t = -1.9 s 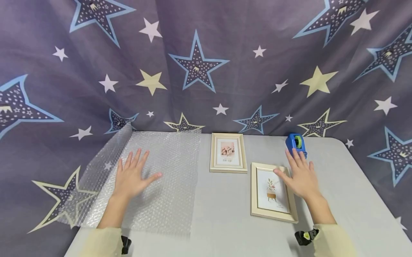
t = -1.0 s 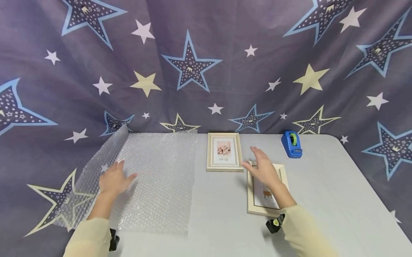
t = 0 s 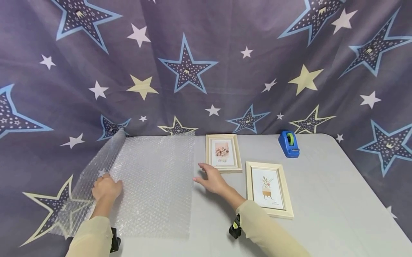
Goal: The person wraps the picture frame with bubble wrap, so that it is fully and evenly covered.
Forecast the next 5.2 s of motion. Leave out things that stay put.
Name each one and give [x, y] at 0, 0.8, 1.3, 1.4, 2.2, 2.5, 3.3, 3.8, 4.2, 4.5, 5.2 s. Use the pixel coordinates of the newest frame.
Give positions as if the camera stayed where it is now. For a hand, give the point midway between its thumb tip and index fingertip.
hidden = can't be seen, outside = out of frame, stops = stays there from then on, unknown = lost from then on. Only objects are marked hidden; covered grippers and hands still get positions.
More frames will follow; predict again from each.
clear bubble wrap sheet: [153, 183] [154, 183] [157, 178] [159, 176] [168, 168] [168, 169] [165, 170] stops
left hand: [110, 178] [106, 178] [109, 167] [110, 164] [129, 148] [131, 149] [133, 148] [134, 145] [137, 145] [149, 149] [203, 165]
right hand: [193, 170] [187, 175] [191, 180] [192, 181] [196, 183] [196, 181] [194, 185] [194, 185] [202, 181] [215, 179] [258, 172]

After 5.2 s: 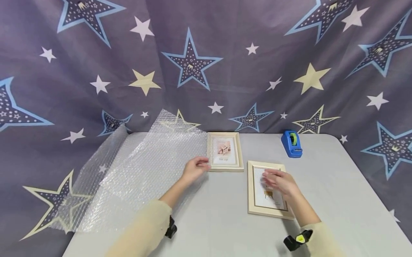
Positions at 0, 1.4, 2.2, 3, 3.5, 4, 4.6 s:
cream picture frame with potted plant print: [270, 188] [269, 187] [265, 178] [252, 174] [240, 169] [222, 163] [198, 163]
left hand: [205, 163] [245, 179] [239, 176] [226, 170] [215, 167] [197, 163] [174, 163]
right hand: [260, 172] [284, 181] [277, 174] [267, 171] [253, 165] [237, 161] [214, 162]

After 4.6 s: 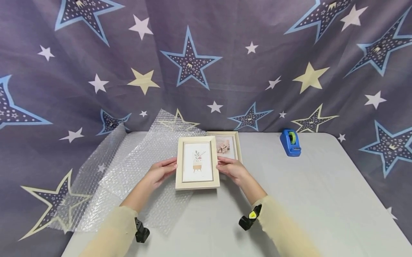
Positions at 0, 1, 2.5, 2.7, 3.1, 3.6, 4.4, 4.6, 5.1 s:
cream picture frame with potted plant print: [197, 162] [168, 160] [166, 165] [166, 165] [167, 164] [167, 164] [166, 165] [167, 166] [167, 168]
left hand: [174, 162] [147, 162] [146, 167] [147, 168] [146, 168] [147, 168] [146, 168] [146, 169] [143, 185]
right hand: [213, 162] [184, 160] [181, 168] [181, 168] [181, 168] [181, 168] [181, 167] [182, 168] [186, 183]

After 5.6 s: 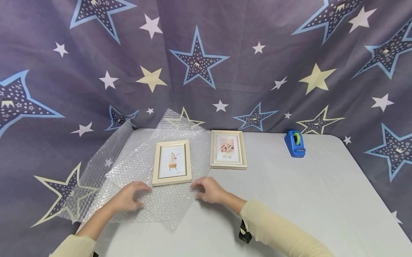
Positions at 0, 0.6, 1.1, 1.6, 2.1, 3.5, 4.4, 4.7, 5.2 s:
left hand: [144, 197] [146, 197] [145, 188] [148, 183] [149, 179] [150, 180] [150, 153] [150, 135] [153, 129]
right hand: [190, 191] [188, 191] [190, 182] [192, 180] [192, 174] [181, 174] stops

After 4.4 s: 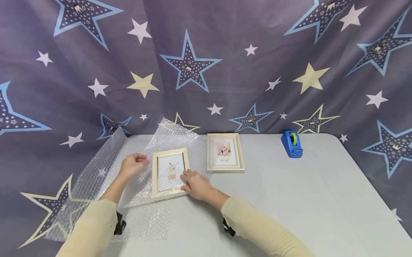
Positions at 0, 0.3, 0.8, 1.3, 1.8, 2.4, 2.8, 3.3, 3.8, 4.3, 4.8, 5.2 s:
left hand: [144, 160] [144, 142] [147, 134] [148, 134] [155, 132] [164, 124] [165, 125] [166, 137] [168, 167] [170, 179] [171, 184] [171, 183]
right hand: [177, 181] [177, 181] [178, 182] [178, 182] [178, 182] [178, 182] [178, 182] [177, 182] [177, 181] [177, 181] [177, 181] [194, 160]

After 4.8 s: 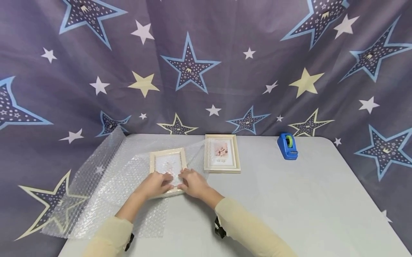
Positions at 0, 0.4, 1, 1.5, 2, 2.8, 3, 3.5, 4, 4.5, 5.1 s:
right hand: [175, 179] [192, 159] [209, 151] [206, 150] [212, 155] [217, 150] [216, 148] [202, 140] [181, 147] [163, 158] [161, 162]

